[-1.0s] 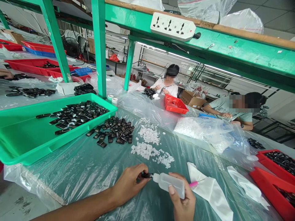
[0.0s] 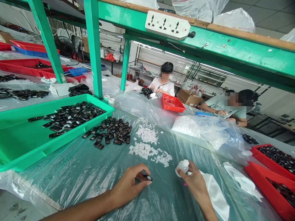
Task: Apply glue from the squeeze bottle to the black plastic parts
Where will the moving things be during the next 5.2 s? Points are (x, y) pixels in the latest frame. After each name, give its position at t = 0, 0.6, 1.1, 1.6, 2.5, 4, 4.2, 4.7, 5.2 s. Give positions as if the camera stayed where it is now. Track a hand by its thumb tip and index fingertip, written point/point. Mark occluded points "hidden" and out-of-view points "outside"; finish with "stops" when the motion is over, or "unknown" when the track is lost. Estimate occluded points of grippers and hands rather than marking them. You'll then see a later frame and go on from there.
translucent glue squeeze bottle: (183, 168) (180, 167) (170, 173) (167, 179) (166, 182) (168, 178) (166, 179) (165, 181) (176, 167)
black plastic shell: (146, 177) (147, 177) (143, 176) (144, 177) (144, 177) (142, 172) stops
left hand: (151, 182)/(151, 177) (151, 180)/(149, 179) (152, 179)/(154, 173) (153, 181)/(155, 174) (152, 180)/(155, 173) (151, 175)/(152, 167) stops
right hand: (179, 167)/(183, 164) (180, 167)/(176, 160) (177, 172)/(168, 166) (171, 173)/(165, 172) (167, 179)/(165, 176) (169, 175)/(166, 171) (166, 176)/(163, 172) (164, 178)/(163, 174) (176, 169)/(176, 161)

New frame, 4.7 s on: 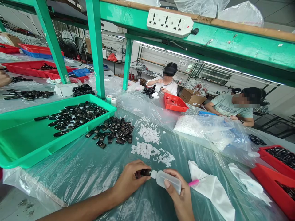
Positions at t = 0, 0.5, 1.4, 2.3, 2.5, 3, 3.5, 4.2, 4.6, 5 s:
translucent glue squeeze bottle: (167, 181) (178, 167) (185, 173) stops
small white plastic cap: hidden hidden hidden (154, 161) (152, 168) (151, 170) (154, 161) (153, 165) (153, 168) (153, 170)
left hand: (152, 177)/(154, 169) (152, 175)/(154, 169) (152, 178)/(155, 175) (151, 172)/(153, 177) (152, 172)/(150, 182) (152, 173)/(148, 183) (150, 169)/(147, 180) (148, 161)/(150, 175) (151, 169)/(152, 178) (151, 171)/(154, 181)
right hand: (166, 178)/(165, 174) (178, 169)/(179, 161) (173, 165)/(172, 163) (157, 162)/(154, 159) (155, 169)/(152, 164) (155, 174)/(151, 166) (158, 166)/(153, 162) (158, 162)/(154, 162) (157, 167)/(154, 168) (156, 169)/(154, 168)

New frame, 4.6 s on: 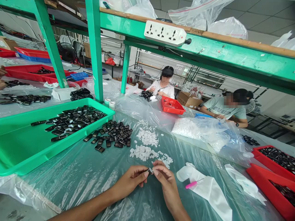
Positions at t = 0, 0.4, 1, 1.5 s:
black plastic shell: (147, 172) (148, 174) (148, 178) (147, 175)
small white plastic cap: (152, 171) (152, 173) (152, 177) (153, 170)
left hand: (150, 171)/(152, 181) (150, 174)/(153, 184) (152, 177)/(154, 188) (147, 167)/(154, 181)
right hand: (156, 169)/(153, 171) (155, 172)/(153, 171) (155, 176)/(155, 173) (156, 170)/(153, 169)

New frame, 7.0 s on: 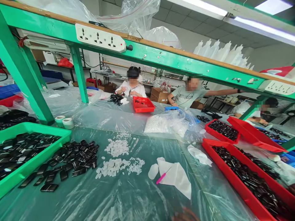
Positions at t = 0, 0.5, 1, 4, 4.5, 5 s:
translucent glue squeeze bottle: (153, 171) (155, 171) (158, 166) (150, 171) stops
black plastic shell: hidden hidden hidden (86, 151) (87, 152) (97, 164)

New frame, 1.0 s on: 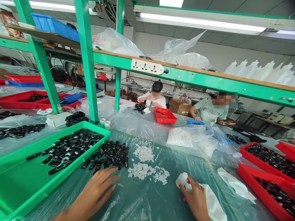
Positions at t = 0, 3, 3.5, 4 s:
black plastic shell: hidden (125, 149) (128, 149) (134, 161)
left hand: (111, 185)/(122, 175) (128, 143)/(130, 145) (129, 147)/(131, 145) (136, 160)/(138, 159)

